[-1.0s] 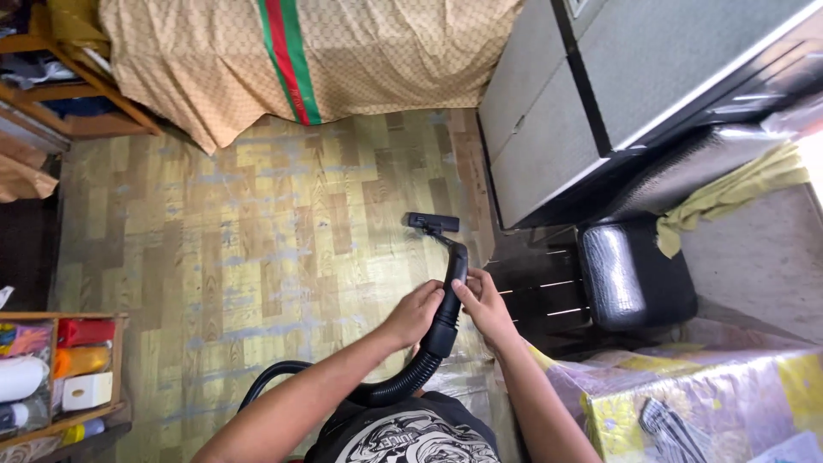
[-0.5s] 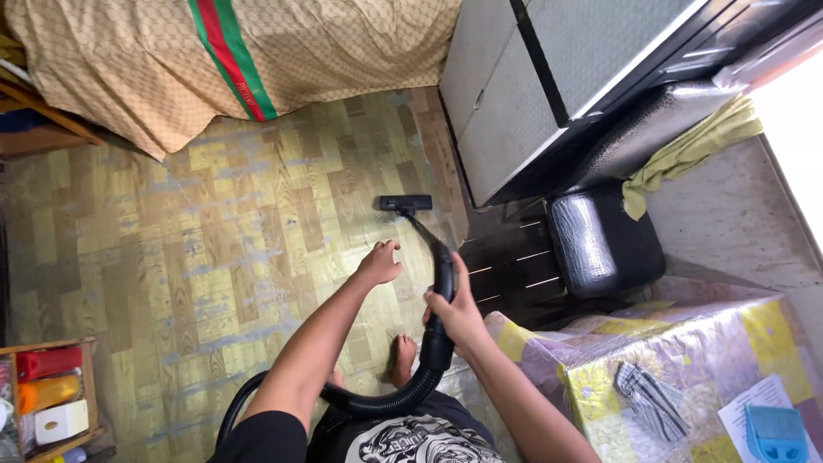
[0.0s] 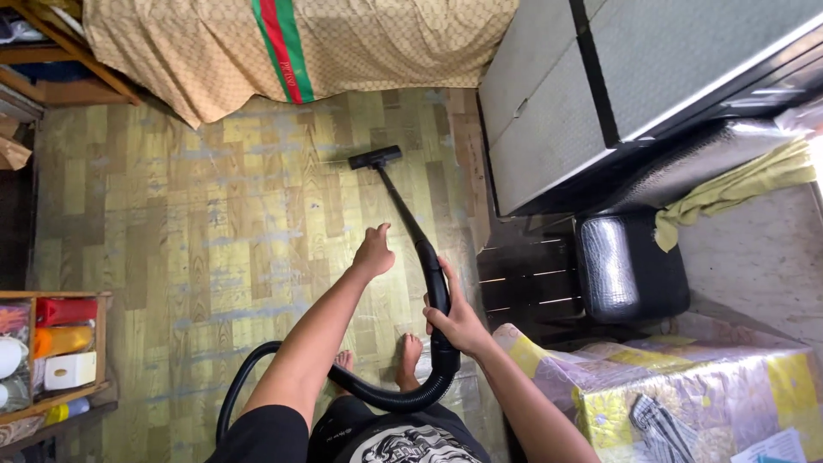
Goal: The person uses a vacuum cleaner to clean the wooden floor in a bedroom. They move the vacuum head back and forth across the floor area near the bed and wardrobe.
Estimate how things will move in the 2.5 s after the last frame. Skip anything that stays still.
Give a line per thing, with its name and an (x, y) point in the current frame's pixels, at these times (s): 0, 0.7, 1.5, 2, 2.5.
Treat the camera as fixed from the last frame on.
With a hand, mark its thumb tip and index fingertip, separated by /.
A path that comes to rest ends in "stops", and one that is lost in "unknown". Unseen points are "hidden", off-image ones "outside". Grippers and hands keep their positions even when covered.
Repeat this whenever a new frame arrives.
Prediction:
black vacuum cleaner wand with hose and floor head: (426, 251) (377, 279) (358, 282) (374, 270) (367, 262)
left hand: (389, 256)/(389, 228) (381, 283)/(377, 280) (374, 276)/(365, 278) (368, 270)/(356, 228) (365, 378)/(365, 352)
right hand: (425, 313)/(439, 257) (389, 344)/(395, 293) (368, 338)/(369, 286) (367, 317)/(389, 275) (354, 312)/(381, 270)

